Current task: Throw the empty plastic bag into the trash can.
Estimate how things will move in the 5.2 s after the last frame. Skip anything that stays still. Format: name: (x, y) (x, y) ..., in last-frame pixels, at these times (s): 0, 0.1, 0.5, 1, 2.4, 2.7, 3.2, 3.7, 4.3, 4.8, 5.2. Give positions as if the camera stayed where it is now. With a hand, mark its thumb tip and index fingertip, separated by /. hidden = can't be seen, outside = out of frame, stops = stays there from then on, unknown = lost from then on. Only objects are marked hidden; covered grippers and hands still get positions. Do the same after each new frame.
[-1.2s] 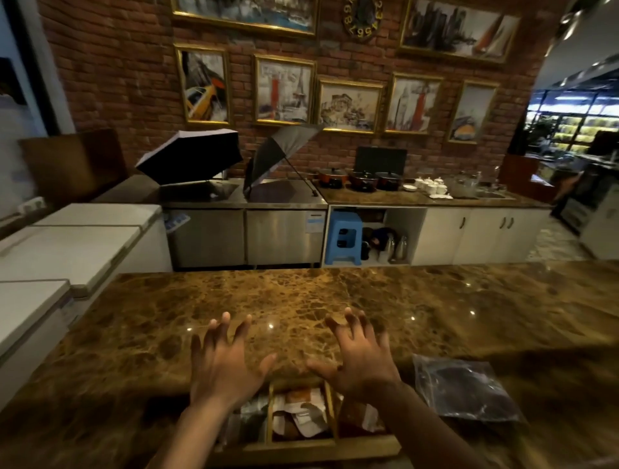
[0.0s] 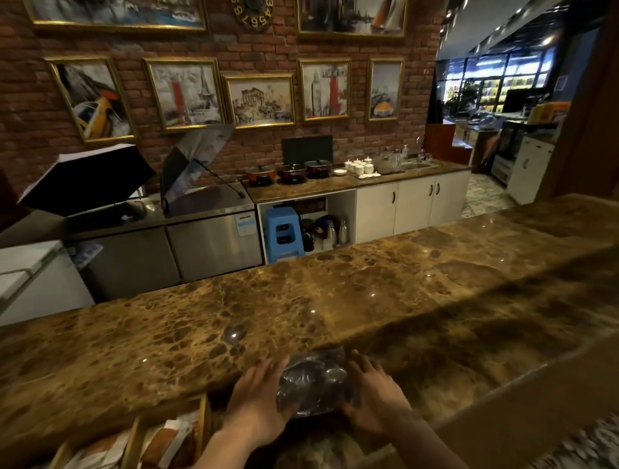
clear empty plastic bag: (313, 383) (314, 382) (306, 384) (292, 334) (237, 126) (194, 167) outside hidden hidden hidden hidden
left hand: (300, 396)/(285, 347) (300, 403)/(286, 353) (285, 418)/(290, 379) (266, 350)/(279, 324) (202, 164)/(200, 137) (162, 202)/(159, 177) outside unknown
right hand: (336, 399)/(340, 349) (334, 403)/(330, 356) (340, 393)/(334, 393) (328, 338)/(321, 327) (294, 159)/(290, 146) (245, 188)/(246, 180) outside outside unknown

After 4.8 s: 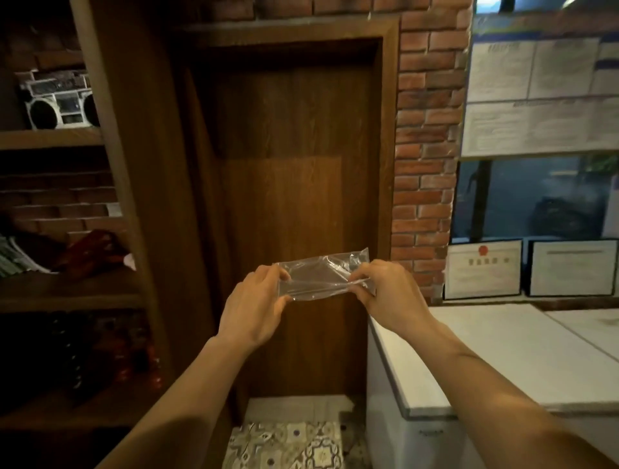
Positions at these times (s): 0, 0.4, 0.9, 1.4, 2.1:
clear empty plastic bag: (322, 276) (308, 324) (284, 387) outside outside
left hand: (292, 295)/(289, 272) (277, 341)/(275, 324) (257, 409)/(254, 389) outside outside
right hand: (351, 287)/(350, 278) (332, 335)/(333, 320) (316, 397)/(313, 391) outside outside

